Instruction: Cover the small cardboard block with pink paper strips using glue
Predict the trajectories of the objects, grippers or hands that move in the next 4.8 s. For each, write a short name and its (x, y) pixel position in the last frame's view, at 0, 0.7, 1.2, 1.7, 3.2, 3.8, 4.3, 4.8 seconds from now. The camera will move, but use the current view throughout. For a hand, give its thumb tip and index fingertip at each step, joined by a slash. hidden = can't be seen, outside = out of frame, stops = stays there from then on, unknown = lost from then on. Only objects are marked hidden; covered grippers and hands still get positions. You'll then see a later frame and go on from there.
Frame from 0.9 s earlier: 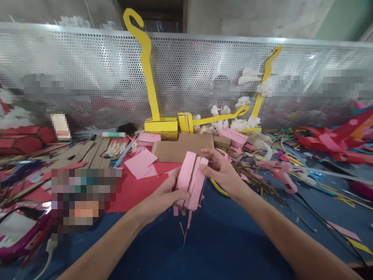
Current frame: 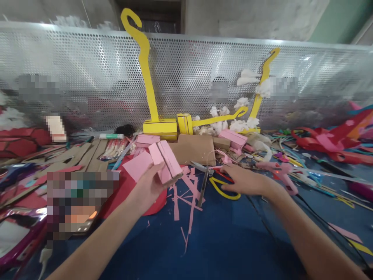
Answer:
pink-covered cardboard block: (166, 162) (157, 161) stops
scissors with red and yellow handles: (217, 177) (237, 145) (205, 174) (204, 177) stops
left hand: (166, 161)/(167, 157) (163, 164)/(161, 162) (164, 167)/(160, 169) (166, 168)/(163, 166) stops
right hand: (222, 181)/(221, 175) (240, 152)/(244, 144) (210, 181)/(208, 169) (210, 186)/(209, 175) (210, 185)/(209, 177) (208, 183)/(207, 171) (209, 186)/(208, 175) (210, 186)/(208, 177)

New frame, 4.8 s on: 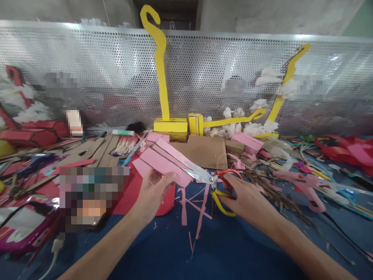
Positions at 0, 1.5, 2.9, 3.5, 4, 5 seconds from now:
pink-covered cardboard block: (167, 162) (169, 164) (173, 166) (173, 166) (173, 167) (176, 168)
left hand: (177, 171)/(171, 166) (179, 173)/(176, 166) (181, 175)/(177, 167) (182, 175)/(179, 167) (184, 176)/(180, 168) (185, 178)/(181, 168)

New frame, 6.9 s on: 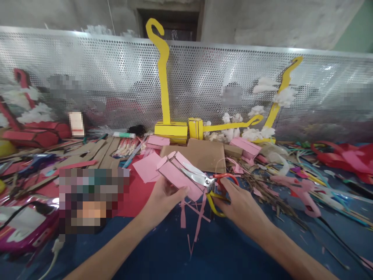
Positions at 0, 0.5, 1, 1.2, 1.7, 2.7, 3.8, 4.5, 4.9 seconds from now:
pink-covered cardboard block: (181, 176) (181, 176) (183, 179) (184, 180) (184, 179) (184, 180) (182, 178) (170, 170) (169, 169)
scissors with red and yellow handles: (210, 184) (210, 185) (210, 184) (210, 184) (210, 184) (212, 183) (218, 183) (211, 190) (210, 192)
left hand: (189, 186)/(184, 176) (188, 186)/(184, 176) (191, 191)/(187, 179) (192, 191)/(187, 179) (192, 190)/(187, 178) (193, 192)/(190, 177) (186, 187)/(183, 173) (179, 175)/(178, 160) (181, 177)/(174, 158)
right hand: (217, 195)/(216, 185) (216, 195)/(215, 188) (218, 193)/(215, 183) (217, 195)/(216, 187) (216, 193)/(216, 182) (216, 192)/(215, 181) (213, 195)/(218, 182) (213, 201)/(220, 202) (214, 206)/(219, 203)

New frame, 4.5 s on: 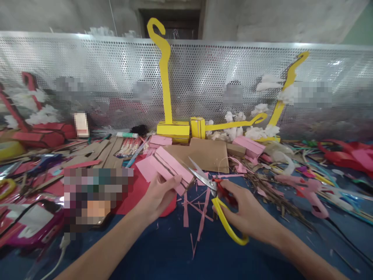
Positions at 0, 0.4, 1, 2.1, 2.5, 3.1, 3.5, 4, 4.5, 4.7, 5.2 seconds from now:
pink-covered cardboard block: (172, 170) (172, 169) (172, 168) (170, 168) (171, 168) (176, 170) (195, 198) (188, 180) (170, 165) stops
scissors with red and yellow handles: (214, 189) (213, 192) (212, 190) (212, 189) (212, 187) (221, 180) (236, 175) (233, 176) (215, 186) (214, 187) (214, 190)
left hand: (182, 175)/(180, 160) (183, 176)/(176, 157) (184, 176)/(176, 160) (182, 175)/(173, 158) (181, 176)/(172, 158) (174, 167)/(177, 162) (183, 182)/(199, 189) (196, 191)/(193, 182) (182, 173)/(178, 159) (181, 174)/(178, 160) (181, 177)/(176, 165)
right hand: (215, 200)/(223, 202) (216, 206)/(222, 203) (217, 204)/(220, 200) (218, 203)/(219, 196) (217, 200)/(219, 197) (218, 195)/(223, 185) (221, 189)/(221, 181) (215, 195)/(214, 186) (223, 201)/(222, 189) (221, 204)/(221, 191) (226, 205)/(230, 202)

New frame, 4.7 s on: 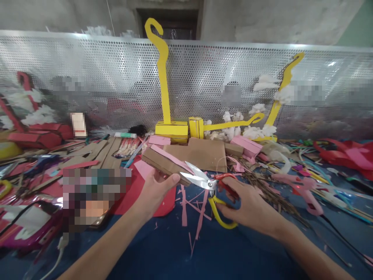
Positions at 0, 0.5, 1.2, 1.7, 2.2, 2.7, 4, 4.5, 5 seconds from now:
pink-covered cardboard block: (167, 164) (168, 165) (169, 166) (170, 167) (170, 168) (170, 167) (176, 172) stops
left hand: (179, 174)/(176, 160) (179, 177)/(175, 165) (180, 176)/(178, 165) (182, 179)/(176, 166) (180, 179)/(175, 167) (181, 179)/(176, 165) (188, 188)/(183, 166) (188, 190)/(184, 172) (188, 192)/(184, 175)
right hand: (219, 203)/(219, 190) (224, 204)/(227, 201) (225, 206)/(229, 202) (215, 204)/(216, 187) (215, 199)/(223, 198) (214, 201)/(219, 185) (217, 201)/(218, 197) (213, 203)/(216, 187) (217, 200)/(220, 198)

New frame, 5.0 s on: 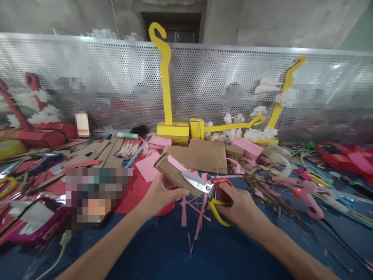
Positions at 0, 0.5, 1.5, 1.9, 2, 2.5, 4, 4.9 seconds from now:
pink-covered cardboard block: (178, 174) (182, 179) (186, 183) (186, 183) (186, 183) (175, 171) (186, 175) (177, 178)
scissors with red and yellow handles: (210, 190) (209, 191) (209, 192) (209, 191) (209, 190) (223, 175) (220, 179) (214, 187)
left hand: (188, 192)/(184, 175) (193, 200)/(190, 179) (198, 205)/(193, 183) (196, 204)/(190, 183) (196, 203)/(190, 182) (181, 179)/(181, 165) (180, 180)/(181, 170) (183, 185)/(181, 173)
right hand: (216, 201)/(220, 199) (216, 202)/(214, 190) (215, 204)/(214, 195) (215, 201)/(219, 200) (216, 201)/(219, 200) (219, 189)/(223, 175) (224, 186)/(228, 172) (220, 196)/(219, 179)

